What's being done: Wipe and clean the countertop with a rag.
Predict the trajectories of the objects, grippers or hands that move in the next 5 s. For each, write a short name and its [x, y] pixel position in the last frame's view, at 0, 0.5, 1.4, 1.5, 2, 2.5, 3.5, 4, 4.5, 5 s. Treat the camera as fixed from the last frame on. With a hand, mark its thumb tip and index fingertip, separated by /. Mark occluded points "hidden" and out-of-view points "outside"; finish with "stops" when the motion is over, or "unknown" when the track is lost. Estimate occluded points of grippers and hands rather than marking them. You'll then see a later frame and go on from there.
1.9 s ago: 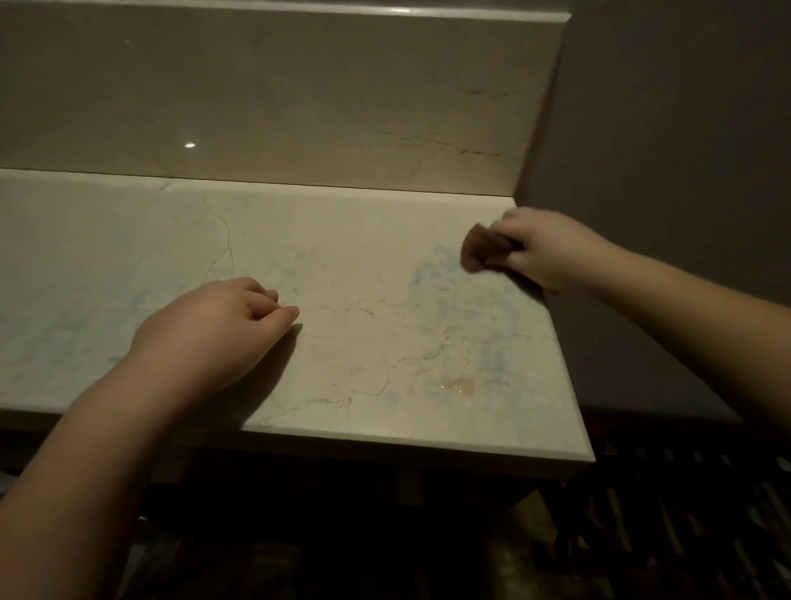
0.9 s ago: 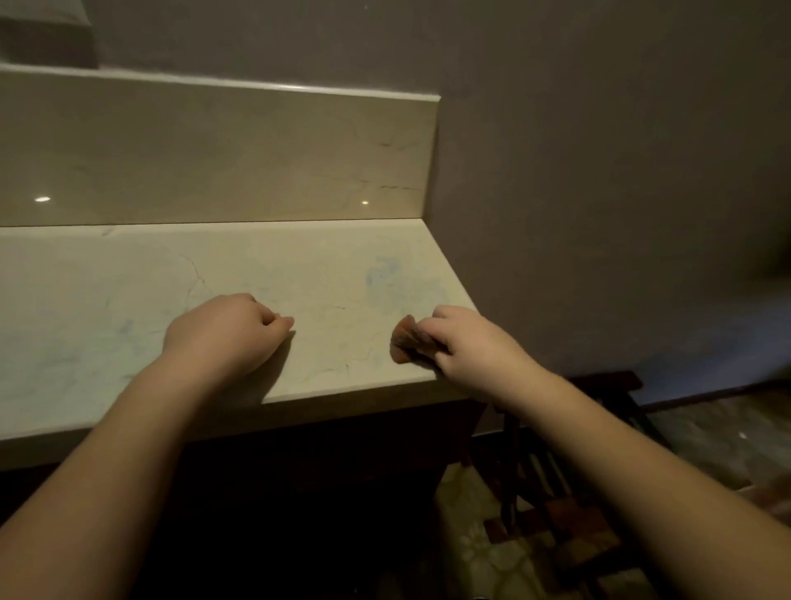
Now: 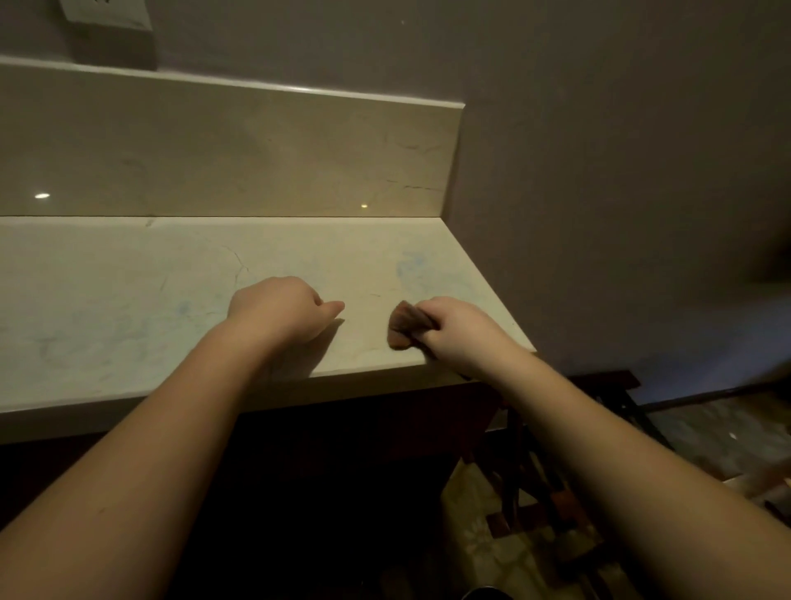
brown rag: [407, 325] [494, 317] [431, 238] [422, 224] [405, 231] [438, 322] [608, 585] outside outside outside
left hand: [342, 294]/[321, 311] [330, 293]/[317, 310] [341, 290]/[324, 307] [340, 292]/[327, 304] [337, 288]/[324, 296] [335, 295]/[325, 310] [602, 596]/[598, 531] outside outside outside
right hand: [415, 329]/[405, 331] [500, 323]/[492, 326] [442, 242]/[432, 249] [432, 229]/[420, 238] [416, 233]/[405, 238] [445, 324]/[432, 324] [581, 517]/[556, 494] outside/[711, 582] outside outside

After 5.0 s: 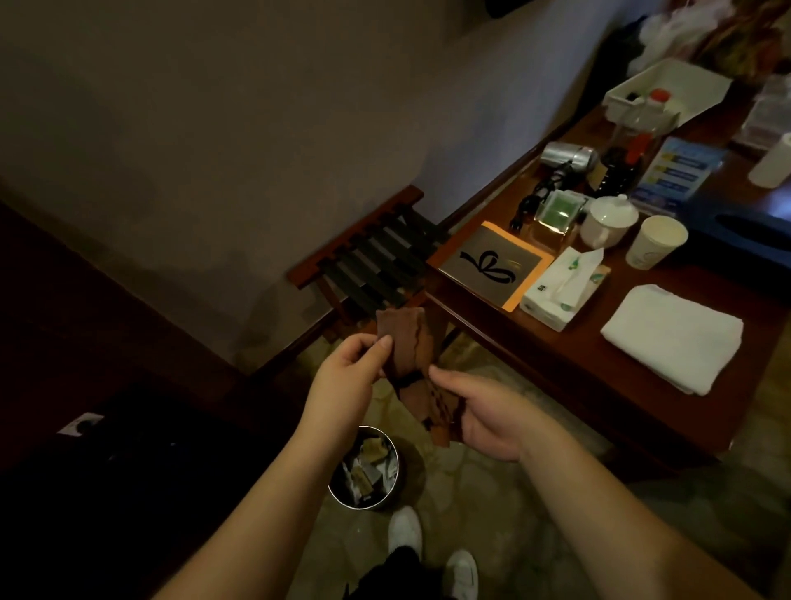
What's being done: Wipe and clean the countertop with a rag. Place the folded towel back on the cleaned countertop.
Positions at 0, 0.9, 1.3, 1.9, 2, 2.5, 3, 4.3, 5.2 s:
brown rag: [414, 367] [377, 325] [378, 331] stops
folded white towel: [674, 336] [674, 336] [674, 336] [674, 336] [674, 336] [674, 336] [674, 336] [685, 352] [574, 332]
left hand: [390, 335]/[400, 347] [350, 312]/[350, 312] [356, 320]/[356, 318] [356, 324]/[347, 327] [354, 319]/[349, 323] [378, 272]/[379, 277] [529, 284]/[527, 290] [670, 336]/[643, 345] [532, 321]/[527, 327]
right hand: [427, 371]/[404, 371] [397, 336]/[396, 341] [399, 341]/[399, 346] [405, 355]/[413, 354] [406, 349]/[413, 350] [423, 308]/[424, 308] [572, 339]/[566, 332] [719, 348]/[715, 357] [613, 302]/[592, 289]

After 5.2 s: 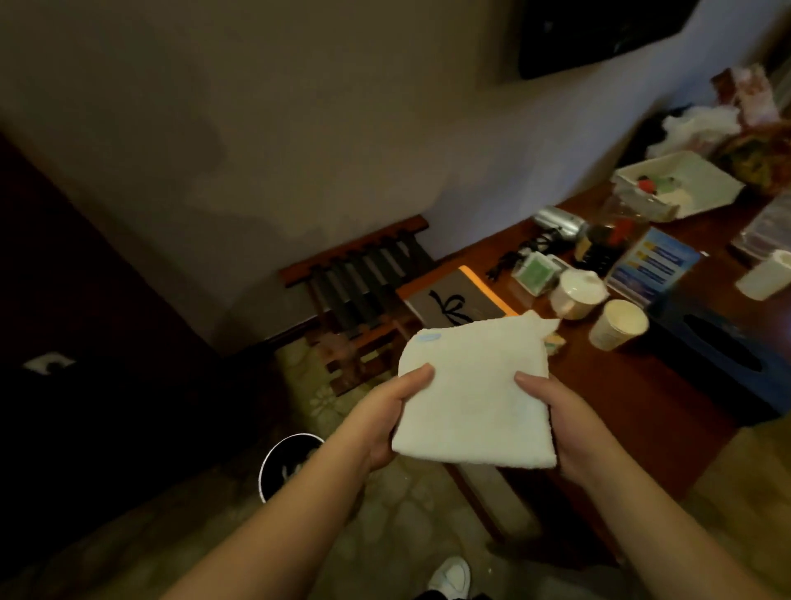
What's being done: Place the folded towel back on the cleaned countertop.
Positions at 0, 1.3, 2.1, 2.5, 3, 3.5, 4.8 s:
folded white towel: [476, 393] outside outside outside outside outside outside
left hand: [434, 373]/[440, 377] outside outside outside outside outside outside
right hand: [513, 374]/[505, 357] outside outside outside outside outside outside

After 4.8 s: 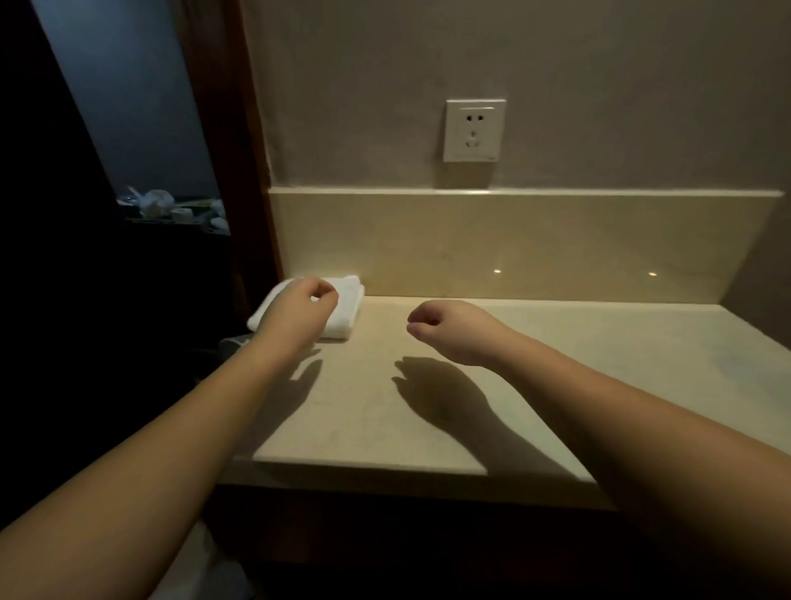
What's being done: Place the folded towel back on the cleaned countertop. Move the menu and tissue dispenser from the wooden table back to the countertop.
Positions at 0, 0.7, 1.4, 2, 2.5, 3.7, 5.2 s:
left hand: [333, 288]/[339, 292] outside outside outside outside outside outside
right hand: [408, 320]/[407, 320] outside unknown

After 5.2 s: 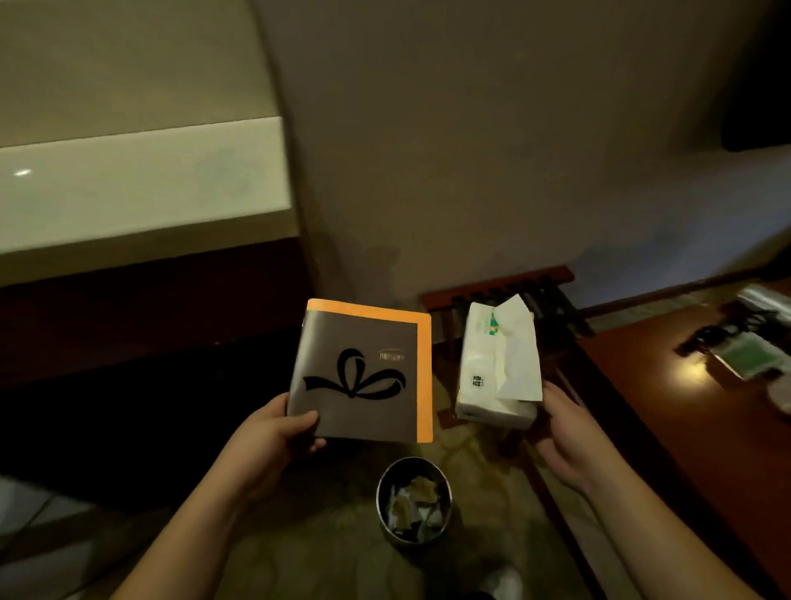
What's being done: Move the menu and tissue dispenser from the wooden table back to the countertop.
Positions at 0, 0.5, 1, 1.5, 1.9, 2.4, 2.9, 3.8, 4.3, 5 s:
brown and orange menu with bow design: [362, 371] outside outside outside outside outside outside outside outside outside
white soft tissue pack: [498, 365] [185, 376] outside outside outside outside outside outside outside outside
left hand: [318, 420]/[321, 394] outside outside outside outside outside outside outside outside outside
right hand: [526, 381]/[516, 372] [198, 399]/[240, 369] outside outside outside outside outside outside outside outside

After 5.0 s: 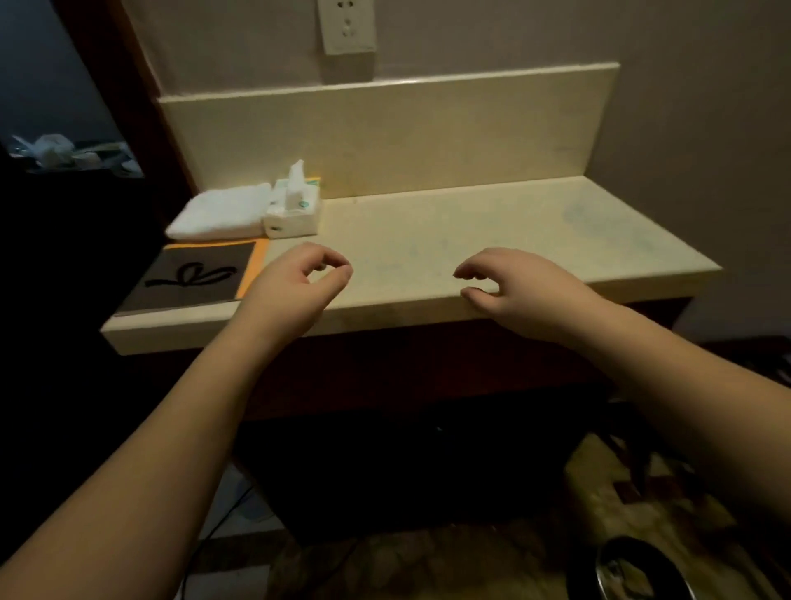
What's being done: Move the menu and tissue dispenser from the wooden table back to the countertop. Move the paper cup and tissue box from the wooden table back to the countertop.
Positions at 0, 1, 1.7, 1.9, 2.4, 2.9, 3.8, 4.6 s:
left hand: [347, 265]/[353, 264] outside outside outside outside outside outside outside
right hand: [461, 285]/[453, 270] outside outside outside outside outside outside outside

